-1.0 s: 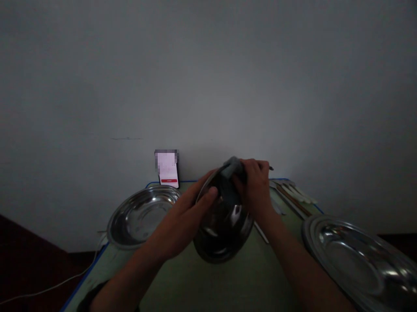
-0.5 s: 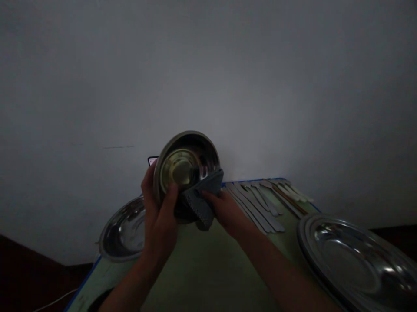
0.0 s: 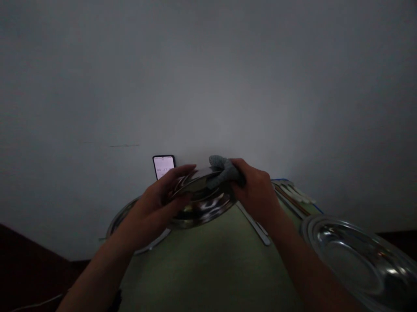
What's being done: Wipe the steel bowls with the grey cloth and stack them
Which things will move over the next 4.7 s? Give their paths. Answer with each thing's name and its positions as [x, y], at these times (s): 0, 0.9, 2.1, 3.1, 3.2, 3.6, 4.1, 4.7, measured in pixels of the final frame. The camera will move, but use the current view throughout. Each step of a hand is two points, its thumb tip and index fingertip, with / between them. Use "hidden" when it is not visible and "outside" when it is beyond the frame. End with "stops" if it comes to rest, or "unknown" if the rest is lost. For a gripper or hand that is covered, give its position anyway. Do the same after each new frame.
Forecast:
small steel bowl: [201, 198] [202, 178] [206, 178] [213, 203] [213, 201] [204, 224] [213, 201] [210, 225]
grey cloth: [223, 172] [227, 182] [237, 175] [237, 199] [238, 198] [214, 198] [233, 202] [221, 201]
right hand: [231, 179]/[223, 167] [223, 179]/[227, 177] [231, 169]/[236, 164] [233, 194]/[236, 194] [234, 192]/[237, 192] [225, 198]/[212, 191] [235, 196]/[236, 203] [235, 199]/[221, 197]

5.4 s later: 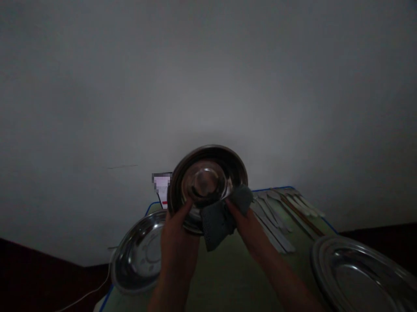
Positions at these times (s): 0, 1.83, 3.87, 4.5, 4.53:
small steel bowl: [208, 188] [210, 190] [216, 227] [207, 189] [208, 191]
grey cloth: [223, 217] [230, 215] [251, 204] [233, 208] [235, 207]
left hand: [196, 217]/[196, 199] [195, 210]/[178, 188] [196, 204]/[193, 184] unknown
right hand: [230, 198]/[224, 199] [235, 199]/[235, 191] [245, 197]/[247, 184] [231, 198]/[228, 193] [233, 198]/[230, 193]

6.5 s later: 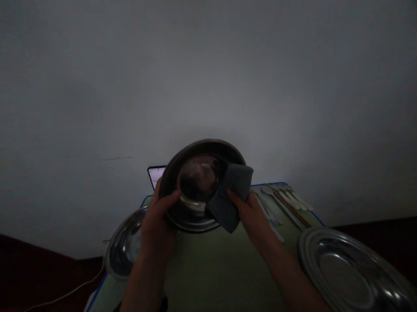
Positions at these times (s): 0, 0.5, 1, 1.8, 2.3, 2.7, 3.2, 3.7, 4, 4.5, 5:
small steel bowl: [203, 185] [207, 213] [205, 183] [210, 177] [216, 186] [207, 186] [213, 204] [211, 214] [211, 216] [210, 205] [201, 189]
grey cloth: [231, 195] [239, 187] [233, 192] [236, 188] [267, 182] [276, 176] [289, 169] [212, 208] [214, 205] [243, 193] [228, 196]
left hand: [186, 195]/[183, 180] [189, 189]/[191, 178] [182, 192]/[183, 182] [188, 191]/[185, 179] [171, 176]/[202, 191] [191, 185]/[197, 177] [216, 200]/[217, 209] [207, 195]/[214, 201] [211, 201]/[220, 201] [183, 187]/[191, 201] [172, 187]/[186, 175]
right hand: [227, 189]/[226, 185] [233, 186]/[238, 183] [227, 190]/[226, 186] [234, 185]/[233, 181] [248, 189]/[252, 181] unknown

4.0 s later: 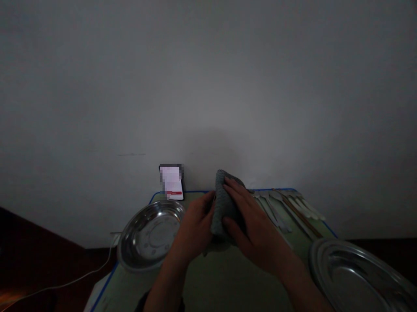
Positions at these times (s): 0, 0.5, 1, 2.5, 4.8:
small steel bowl: [223, 215] [222, 205] [213, 188] [214, 185] [242, 197]
grey cloth: [227, 205] [255, 196] [240, 197] [220, 202] [247, 200]
left hand: [224, 201]/[232, 201] [198, 185]/[204, 199] [184, 184]/[197, 173] [197, 182]/[207, 178] [217, 188]/[221, 217]
right hand: [223, 220]/[222, 186] [257, 186]/[248, 173] [249, 192]/[245, 170] [218, 214]/[227, 182] [251, 209]/[254, 175]

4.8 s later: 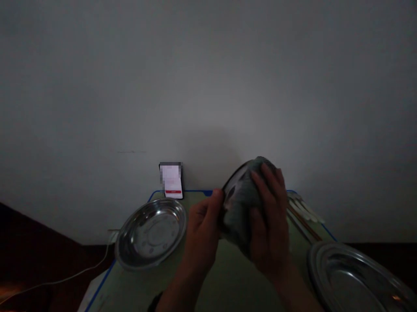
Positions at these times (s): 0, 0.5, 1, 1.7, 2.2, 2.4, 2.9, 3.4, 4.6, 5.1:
small steel bowl: [242, 198] [239, 218] [220, 237] [226, 217] [221, 222] [219, 195] [221, 241] [217, 192] [221, 214] [221, 213]
grey cloth: [248, 201] [250, 213] [248, 231] [277, 211] [273, 214] [260, 216] [261, 223] hidden [267, 208] [266, 208]
left hand: [217, 187]/[221, 217] [235, 204]/[232, 234] [220, 211]/[214, 246] [185, 188]/[189, 198] [185, 181]/[188, 205] [175, 176]/[183, 188] [205, 193]/[203, 214] [177, 178]/[184, 179] [191, 178]/[194, 187] [190, 178]/[194, 187]
right hand: [251, 210]/[255, 176] [258, 206]/[251, 184] [242, 210]/[234, 213] [269, 192]/[256, 195] [264, 190]/[251, 195] [263, 190]/[251, 191] [254, 195]/[242, 198] unknown

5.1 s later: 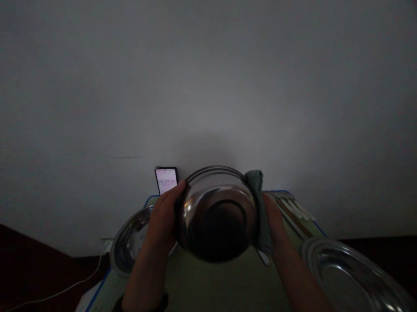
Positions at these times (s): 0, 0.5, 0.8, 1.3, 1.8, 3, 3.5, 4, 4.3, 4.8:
small steel bowl: [217, 214] [217, 214] [219, 213] [215, 214] [214, 226] [218, 186] [225, 206] [207, 184] [213, 192] [219, 218]
grey cloth: [259, 208] [259, 207] [261, 206] [235, 200] [221, 202] [252, 195] [250, 190] [228, 195] [256, 192] [238, 192]
left hand: [186, 182]/[191, 190] [188, 181]/[192, 190] [189, 182]/[193, 193] [201, 189]/[202, 206] [211, 193]/[211, 217] [191, 193]/[198, 212] [195, 185]/[204, 207] [183, 186]/[194, 180] [177, 181]/[190, 177] [193, 186]/[202, 204]
right hand: [257, 186]/[245, 194] [256, 187]/[246, 193] [258, 185]/[247, 186] [243, 200]/[236, 179] [232, 209]/[221, 192] [249, 210]/[262, 179] [255, 193]/[250, 170] [218, 217]/[235, 187] [260, 197]/[256, 171] [239, 203]/[234, 180]

